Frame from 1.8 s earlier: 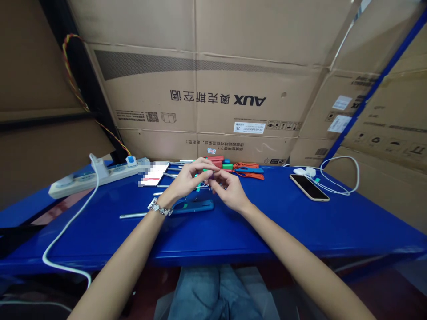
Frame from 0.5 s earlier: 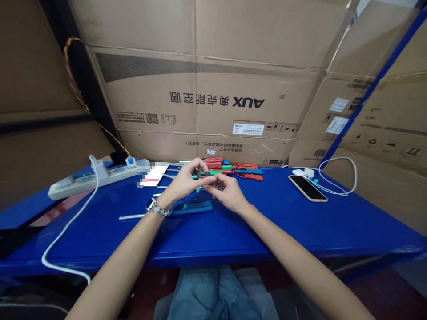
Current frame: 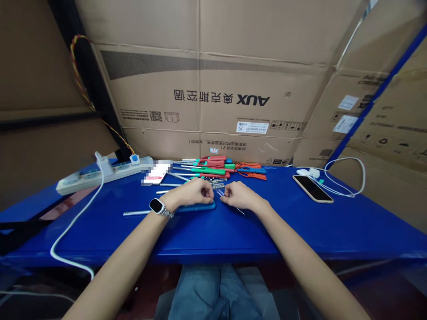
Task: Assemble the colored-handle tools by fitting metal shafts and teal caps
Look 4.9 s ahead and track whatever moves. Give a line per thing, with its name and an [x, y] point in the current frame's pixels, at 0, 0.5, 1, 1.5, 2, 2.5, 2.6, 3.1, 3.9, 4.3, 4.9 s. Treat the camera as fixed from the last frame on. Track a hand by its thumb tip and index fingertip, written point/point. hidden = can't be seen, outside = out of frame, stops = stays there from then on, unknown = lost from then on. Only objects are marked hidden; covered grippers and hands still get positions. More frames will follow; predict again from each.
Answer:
blue long-neck lighter: [184, 208] [184, 208] [185, 203] [203, 189] [229, 219] [225, 224] [231, 221] [224, 219] [223, 213] [220, 184] [208, 169]
left hand: [211, 202]/[212, 201] [209, 203]/[212, 204] [211, 187]/[211, 188] [199, 162]/[197, 165] [212, 182]/[212, 181] [212, 183]/[210, 182] [213, 183]/[210, 182] [213, 176]/[212, 181] [210, 175]/[204, 184] [201, 191]/[201, 191] [203, 162]/[203, 167]
right hand: [222, 199]/[227, 199] [212, 212]/[213, 200] [211, 204]/[213, 196] [232, 163]/[230, 165] [215, 173]/[214, 180] [212, 177]/[211, 181] [212, 177]/[212, 181] [216, 173]/[214, 180] [220, 168]/[219, 175] [242, 157]/[240, 168] [220, 174]/[224, 174]

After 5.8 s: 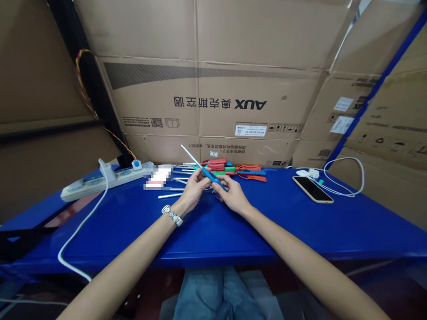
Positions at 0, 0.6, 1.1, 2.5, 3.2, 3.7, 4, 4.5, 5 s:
blue long-neck lighter: [207, 173] [206, 173] [211, 169] [213, 166] [217, 163] [218, 164] [220, 163] [223, 169] [232, 168]
left hand: [214, 179]/[212, 169] [214, 181]/[211, 174] [208, 172]/[204, 174] [200, 181]/[203, 183] [198, 183]/[202, 185] [205, 182]/[202, 182] [215, 165]/[213, 168] [217, 148]/[220, 157] [229, 151]/[229, 158]
right hand: [211, 185]/[212, 179] [212, 184]/[212, 181] [215, 172]/[212, 176] [217, 168]/[215, 168] [219, 168]/[217, 164] [222, 172]/[219, 167] [221, 169]/[217, 169] [221, 179]/[223, 163] [228, 181]/[230, 166]

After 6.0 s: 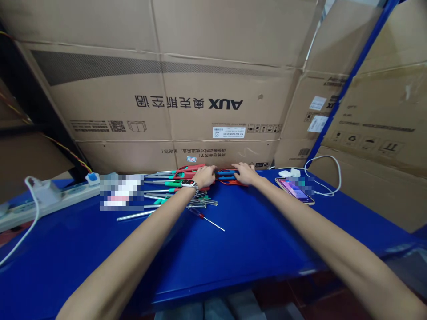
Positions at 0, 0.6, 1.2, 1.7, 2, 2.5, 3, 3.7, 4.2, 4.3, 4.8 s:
green long-neck lighter: [179, 184] [176, 186] [173, 177] [168, 210] [169, 220] [174, 223] [174, 225] [166, 232] [168, 231] [168, 232] [174, 228]
small teal cap: hidden [174, 184] [171, 173] [172, 188] [174, 193] hidden hidden hidden hidden hidden [179, 194]
left hand: [212, 174]/[219, 171] [169, 190]/[175, 189] [175, 200]/[171, 205] [167, 173]/[169, 182] [175, 181]/[178, 189] [179, 186]/[179, 203] [180, 193]/[178, 208] [180, 194]/[181, 205] [180, 193]/[181, 209] [180, 193]/[180, 210] [183, 190]/[181, 201]
right hand: [235, 173]/[232, 166] [192, 188]/[196, 182] [194, 181]/[197, 181] [179, 195]/[183, 208] [172, 198]/[173, 207] [175, 198]/[179, 209] [175, 201]/[178, 209] [177, 206]/[178, 215] [176, 198]/[179, 209] [177, 199]/[178, 209] [182, 192]/[182, 211]

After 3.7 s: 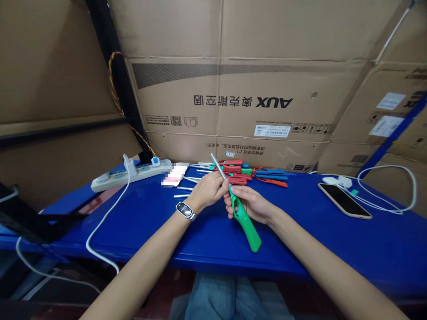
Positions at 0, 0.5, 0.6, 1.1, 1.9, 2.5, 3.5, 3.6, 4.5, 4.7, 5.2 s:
green long-neck lighter: [236, 204] [240, 203] [240, 203] [242, 202] [248, 206] [253, 199] [245, 188] [240, 193] [216, 215] [211, 214] [219, 214]
small teal cap: hidden hidden hidden [228, 180] [217, 168] [217, 175] hidden hidden hidden hidden hidden
left hand: [229, 180]/[225, 191] [230, 179]/[226, 194] [230, 179]/[226, 194] [234, 177]/[228, 187] [214, 159]/[221, 172] [220, 180]/[222, 178] [226, 183]/[226, 183] [229, 186]/[232, 183] [222, 216]/[222, 207] [224, 220]/[227, 214] [240, 225]/[238, 211]
right hand: [230, 189]/[228, 198] [229, 182]/[227, 193] [229, 183]/[227, 193] [230, 179]/[229, 195] [233, 189]/[234, 200] [240, 181]/[240, 191] [238, 179]/[231, 174] [231, 187]/[224, 180] [232, 222]/[227, 212] [232, 223]/[227, 211] [243, 199]/[242, 197]

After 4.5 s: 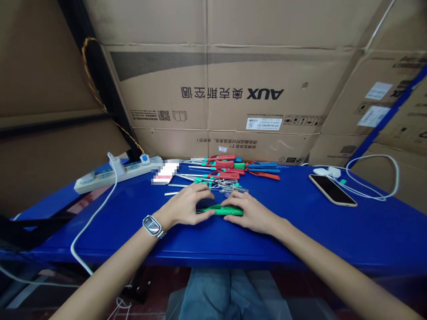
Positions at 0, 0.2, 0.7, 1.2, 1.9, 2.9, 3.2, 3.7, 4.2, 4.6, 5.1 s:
green long-neck lighter: [208, 211] [203, 211] [211, 210] [202, 212] stops
small screwdriver with translucent handle: [238, 202] [238, 202] [238, 202] [239, 201] [232, 187] [232, 186] [232, 184] [228, 177] [236, 177] [234, 181] [237, 184]
left hand: [214, 212]/[215, 203] [217, 215]/[219, 210] [232, 219]/[230, 206] [227, 215]/[221, 208] [228, 211]/[224, 207] [229, 212]/[225, 208] [229, 211]/[225, 207] [227, 195]/[226, 191] [240, 172]/[239, 175] [242, 174]/[229, 176] [241, 177]/[230, 178]
right hand: [225, 217]/[220, 208] [224, 219]/[219, 207] [236, 194]/[235, 192] [228, 193]/[231, 193] [227, 185]/[232, 178] [229, 180]/[232, 181] [227, 175]/[232, 179] [228, 178]/[224, 179] [233, 178]/[226, 188] [225, 184]/[234, 181] [223, 187]/[227, 181]

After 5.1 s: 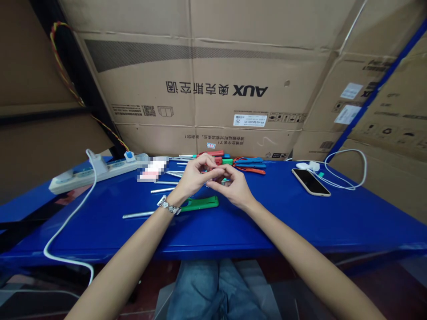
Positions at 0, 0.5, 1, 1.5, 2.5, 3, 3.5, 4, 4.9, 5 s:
small screwdriver with translucent handle: [220, 179] [221, 177] [220, 176] [220, 178] [220, 177] [220, 177] [220, 177] [219, 177] [228, 182] [230, 192]
left hand: [225, 171]/[215, 173] [223, 172]/[217, 171] [221, 170]/[219, 170] [223, 172]/[219, 171] [222, 170]/[216, 169] [221, 170]/[216, 168] [222, 170]/[215, 169] [221, 170]/[217, 170] [213, 186]/[212, 187] [213, 197]/[214, 197]
right hand: [208, 182]/[212, 176] [209, 181]/[212, 175] [210, 181]/[210, 175] [210, 182]/[210, 174] [210, 181]/[212, 172] [209, 182]/[212, 175] [209, 182]/[211, 176] [210, 182]/[210, 178] [221, 175]/[226, 179] [221, 185]/[229, 188]

